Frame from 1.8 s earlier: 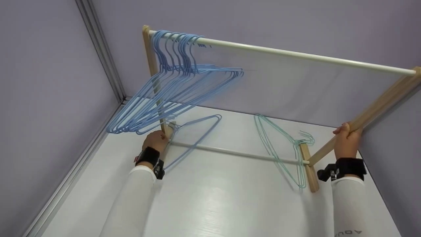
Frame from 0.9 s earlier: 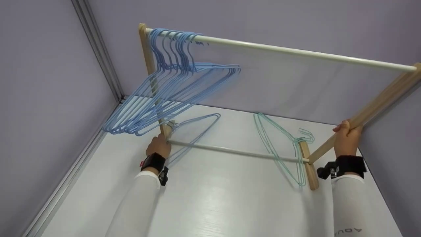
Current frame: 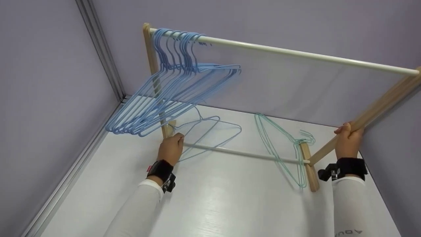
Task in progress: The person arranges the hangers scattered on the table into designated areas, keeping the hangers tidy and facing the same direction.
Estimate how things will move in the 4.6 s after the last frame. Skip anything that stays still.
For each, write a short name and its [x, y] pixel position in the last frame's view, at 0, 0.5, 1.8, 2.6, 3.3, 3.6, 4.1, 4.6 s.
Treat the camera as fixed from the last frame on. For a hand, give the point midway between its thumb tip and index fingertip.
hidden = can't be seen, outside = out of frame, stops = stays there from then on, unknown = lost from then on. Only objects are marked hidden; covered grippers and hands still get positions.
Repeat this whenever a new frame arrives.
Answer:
blue wire hanger: [204, 135] [216, 133] [221, 95] [207, 92] [206, 93] [206, 93] [206, 94] [198, 97]
left hand: [185, 137] [197, 137] [188, 112] [180, 107] [179, 116] [177, 121] [177, 131] [172, 136]

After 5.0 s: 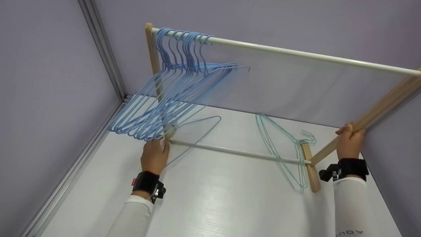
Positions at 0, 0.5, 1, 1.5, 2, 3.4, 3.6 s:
blue wire hanger: [190, 136] [190, 136] [189, 136] [193, 141] [205, 138] [232, 93] [223, 90]
left hand: [167, 140] [161, 149] [161, 152] [169, 149] [184, 148] [194, 123] [189, 120]

